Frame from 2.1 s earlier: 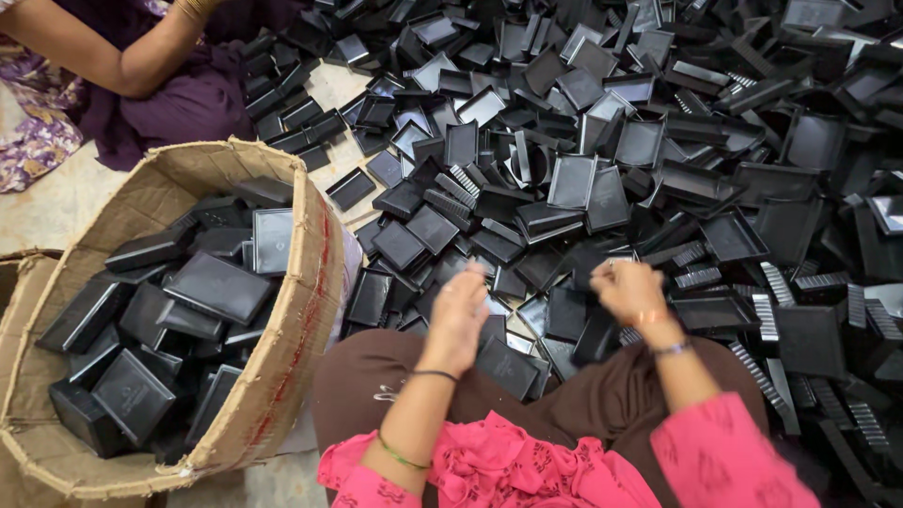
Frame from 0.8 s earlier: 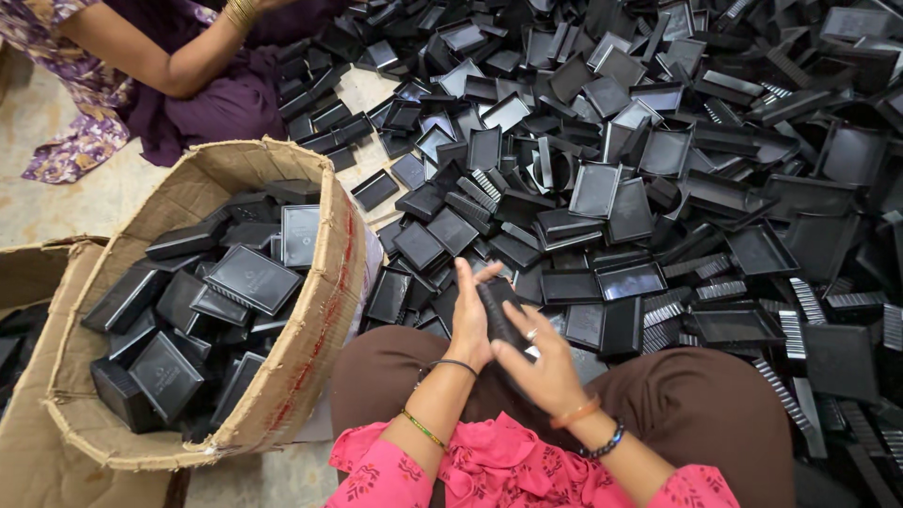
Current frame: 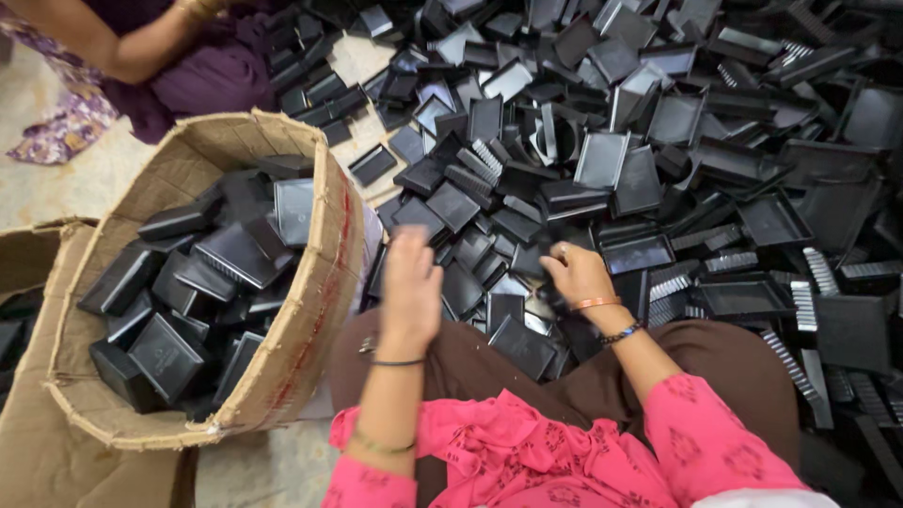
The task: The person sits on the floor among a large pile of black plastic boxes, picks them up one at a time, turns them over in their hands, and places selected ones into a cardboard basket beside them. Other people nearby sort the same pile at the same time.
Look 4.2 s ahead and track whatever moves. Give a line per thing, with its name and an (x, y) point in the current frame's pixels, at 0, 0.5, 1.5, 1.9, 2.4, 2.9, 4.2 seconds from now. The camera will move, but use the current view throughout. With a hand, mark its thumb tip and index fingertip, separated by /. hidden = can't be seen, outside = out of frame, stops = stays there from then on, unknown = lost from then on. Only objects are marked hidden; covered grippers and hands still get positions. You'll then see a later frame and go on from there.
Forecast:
black plastic box: (553, 289) (460, 280) (549, 291) (496, 289) (401, 277) (262, 259) hidden
left hand: (403, 249)/(413, 235) (425, 226)/(446, 230) (520, 261)/(544, 275) (497, 265)/(507, 267) unknown
right hand: (539, 271)/(545, 266) (514, 342)/(509, 311) (534, 329)/(547, 306) (511, 333)/(518, 296) (546, 352)/(544, 319) (692, 316)/(713, 301) (549, 320)/(565, 283)

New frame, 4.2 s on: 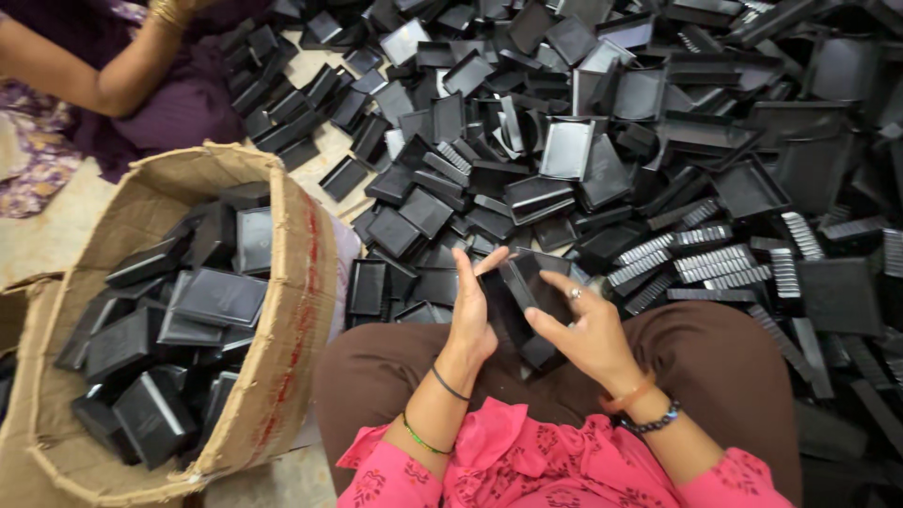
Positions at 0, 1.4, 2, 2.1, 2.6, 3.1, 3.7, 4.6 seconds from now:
black plastic box: (522, 299) (415, 313) (92, 297) stops
black plastic box: hidden hidden (581, 220) (602, 242) (418, 287) (413, 295) (462, 300) (541, 320)
left hand: (463, 256)/(510, 255) (388, 293)/(375, 292) (457, 260)/(449, 251) (494, 265)/(497, 264) (362, 246)/(380, 248) (367, 256)/(377, 253) (436, 266)/(440, 264) (494, 258)/(532, 277)
right hand: (528, 317)/(542, 277) (537, 329)/(532, 305) (575, 246)/(600, 189) (591, 259)/(606, 218) (505, 220)/(514, 190) (511, 296)/(492, 257) (427, 205)/(433, 163) (577, 317)/(573, 290)

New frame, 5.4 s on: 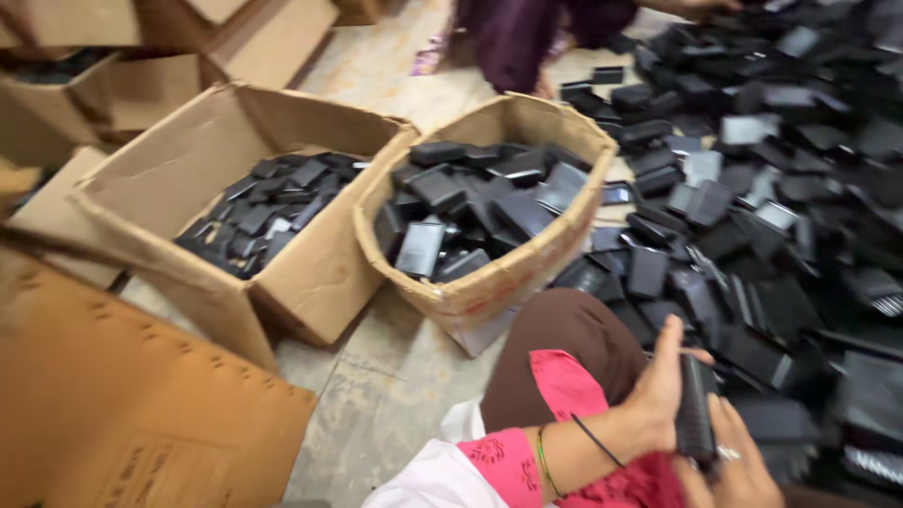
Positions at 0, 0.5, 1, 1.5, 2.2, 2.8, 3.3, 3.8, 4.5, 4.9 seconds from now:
round cardboard basket: (483, 219) (483, 219) (482, 206) (494, 192) (509, 198) stops
black plastic box: (694, 409) (615, 259) (553, 140) stops
black plastic box: hidden hidden hidden hidden hidden hidden (723, 332) (625, 323) (729, 398) (709, 420)
left hand: (675, 319)/(704, 355) (519, 199)/(479, 165) (487, 298)/(451, 303) (505, 293)/(475, 297) (584, 375)/(576, 367) (600, 370)/(588, 346) (647, 321)/(686, 294) (611, 293)/(612, 285) (701, 375)/(707, 378) (629, 320)/(686, 343)
right hand: (674, 441)/(712, 400) (680, 392)/(695, 363) (640, 320)/(656, 298) (565, 336)/(580, 302) (738, 446)/(783, 400) unknown

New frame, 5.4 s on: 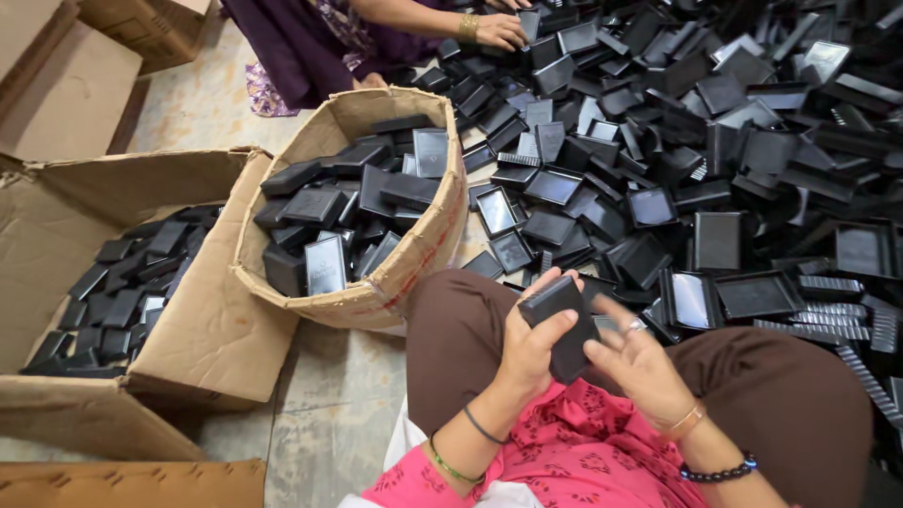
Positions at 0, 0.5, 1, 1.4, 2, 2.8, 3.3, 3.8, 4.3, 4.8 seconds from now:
black plastic box: (562, 327) (328, 173) (324, 136) (324, 136) (324, 136) hidden hidden hidden hidden hidden
black plastic box: hidden (613, 350) (541, 267) (532, 268) (548, 287) (358, 177) (394, 154) (394, 154) hidden hidden
black plastic box: hidden hidden hidden hidden hidden (660, 309) (513, 321) (604, 363) (598, 328) (576, 326)
left hand: (567, 315)/(557, 272) (380, 183)/(419, 183) (565, 263)/(544, 254) (505, 234)/(524, 231) (515, 252)/(539, 251) (369, 160)/(336, 161) (541, 271)/(540, 266) (623, 284)/(642, 299) (560, 260)/(610, 268) (563, 290)/(539, 300)
right hand: (583, 345)/(574, 317) (616, 315)/(621, 295) (571, 301)/(574, 276) (588, 300)/(594, 256) (559, 303)/(565, 279) (646, 315)/(662, 318) (652, 306)/(660, 306) (678, 309)/(685, 290) (605, 351)/(624, 303) (583, 358)/(589, 328)

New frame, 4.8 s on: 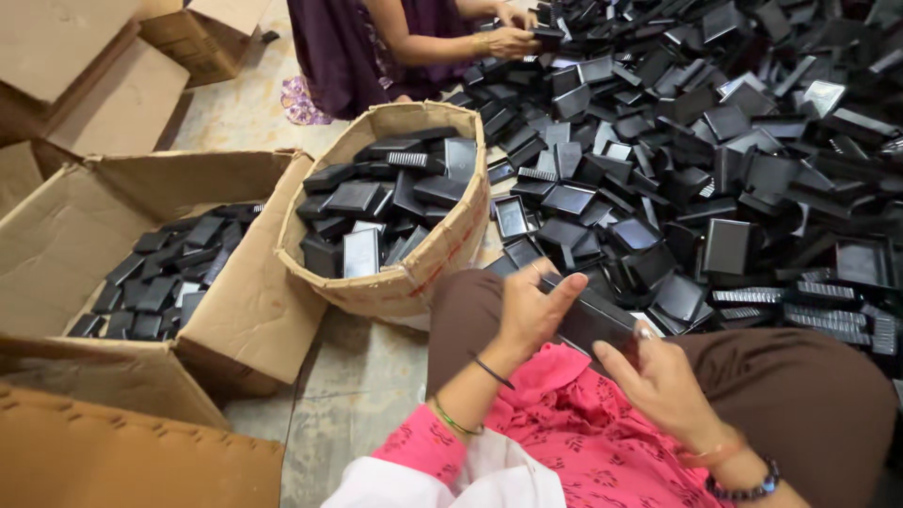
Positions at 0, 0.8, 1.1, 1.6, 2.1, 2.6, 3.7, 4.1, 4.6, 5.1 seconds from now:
black plastic box: (593, 319) (316, 224) stops
black plastic box: hidden (592, 313) (570, 299) (539, 333) (553, 308) (585, 292) (557, 287) (397, 206) stops
black plastic box: hidden hidden hidden hidden (524, 213) (524, 213) (524, 213) (505, 249) (543, 283) (539, 299)
left hand: (584, 278)/(560, 291) (532, 277)/(523, 270) (571, 292)/(576, 278) (541, 332)/(561, 335) (543, 303)/(545, 297) (577, 286)/(587, 291) (562, 288)/(556, 262) (403, 219)/(455, 216) (534, 278)/(539, 278) (533, 287)/(532, 276)
right hand: (601, 342)/(606, 318) (594, 288)/(590, 289) (595, 282)/(586, 273) (489, 297)/(468, 277) (618, 275)/(638, 268) (617, 282)/(621, 271) (566, 324)/(567, 307) (501, 282)/(498, 275) (577, 289)/(580, 290) (618, 305)/(616, 288)

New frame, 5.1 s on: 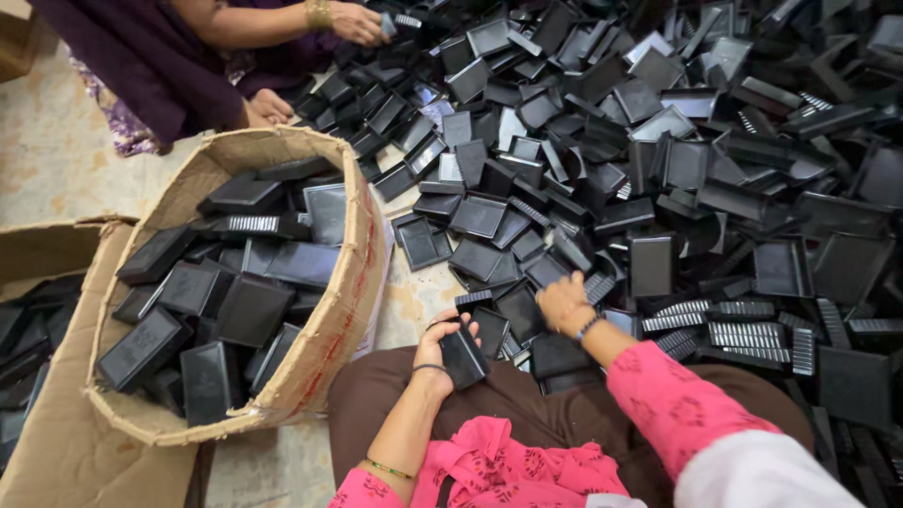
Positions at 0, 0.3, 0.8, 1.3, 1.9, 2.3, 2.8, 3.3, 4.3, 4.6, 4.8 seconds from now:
black plastic box: (460, 354) (478, 350) (531, 375) (514, 362) (229, 274) (198, 263) stops
black plastic box: hidden hidden hidden hidden (522, 341) (537, 356) (487, 401) (517, 345) (255, 272) (323, 288) (323, 288)
black plastic box half: hidden hidden hidden hidden hidden hidden hidden hidden (580, 313) (488, 382) (485, 402)
left hand: (454, 326)/(452, 309) (468, 305)/(476, 311) (512, 328)/(533, 321) (470, 326)/(492, 299) (264, 256)/(208, 222) (497, 340)/(490, 339) (478, 346)/(491, 351) (466, 306)/(516, 308) (254, 284)/(219, 290) (509, 371)/(448, 311) (478, 344)/(489, 341)
right hand: (548, 322)/(544, 301) (606, 257)/(610, 250) (527, 403)/(537, 351) (502, 389)/(514, 333) (514, 349)/(527, 314) (549, 364)/(557, 363) (555, 312)/(575, 290) (527, 368)/(533, 328) (580, 325)/(580, 315) (500, 400)/(511, 390) (486, 392)/(484, 384)

